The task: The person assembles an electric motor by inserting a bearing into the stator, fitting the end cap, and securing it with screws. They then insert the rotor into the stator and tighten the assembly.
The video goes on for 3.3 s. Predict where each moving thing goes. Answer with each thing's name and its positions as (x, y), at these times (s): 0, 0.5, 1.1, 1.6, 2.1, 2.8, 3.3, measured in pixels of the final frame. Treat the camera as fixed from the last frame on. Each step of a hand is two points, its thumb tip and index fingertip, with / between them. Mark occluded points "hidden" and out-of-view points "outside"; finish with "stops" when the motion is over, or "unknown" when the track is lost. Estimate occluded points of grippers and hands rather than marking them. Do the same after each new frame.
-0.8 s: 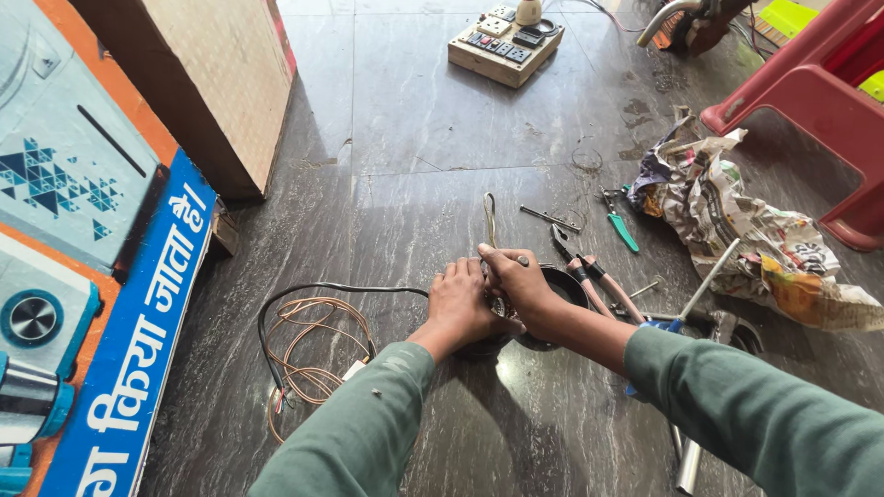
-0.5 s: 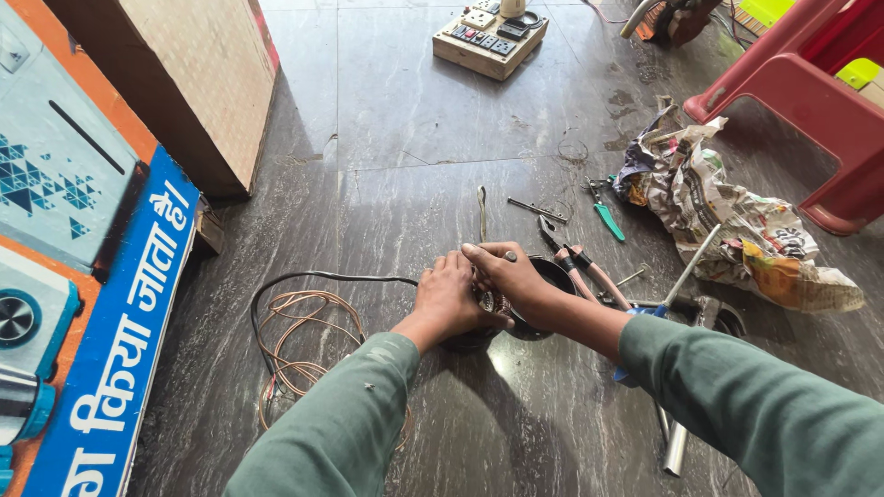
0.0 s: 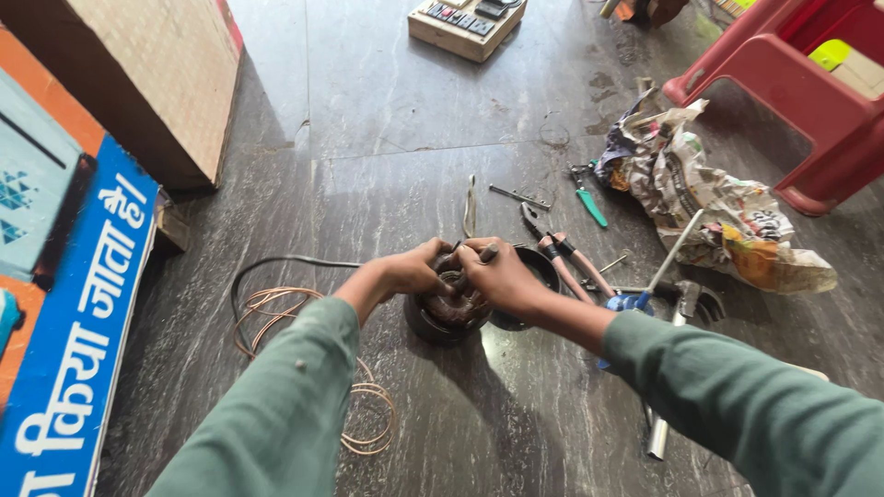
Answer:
copper-wound stator with shaft: (453, 291) (449, 287) (435, 299) (439, 295) (441, 294) (436, 292) (436, 286)
black round motor end cap: (528, 282) (528, 282) (528, 282) (528, 282) (524, 292) (531, 343) (529, 322)
left hand: (463, 298)/(451, 250) (449, 291)/(409, 249) (428, 308)/(409, 269) (428, 300)/(412, 262) (420, 297)/(407, 254) (412, 292)/(401, 258) (408, 285)/(395, 274)
right hand: (463, 253)/(459, 266) (466, 288)/(479, 287) (449, 299)/(469, 289) (456, 282)/(465, 281) (544, 329)/(531, 319) (523, 329)/(539, 292) (532, 313)/(539, 281)

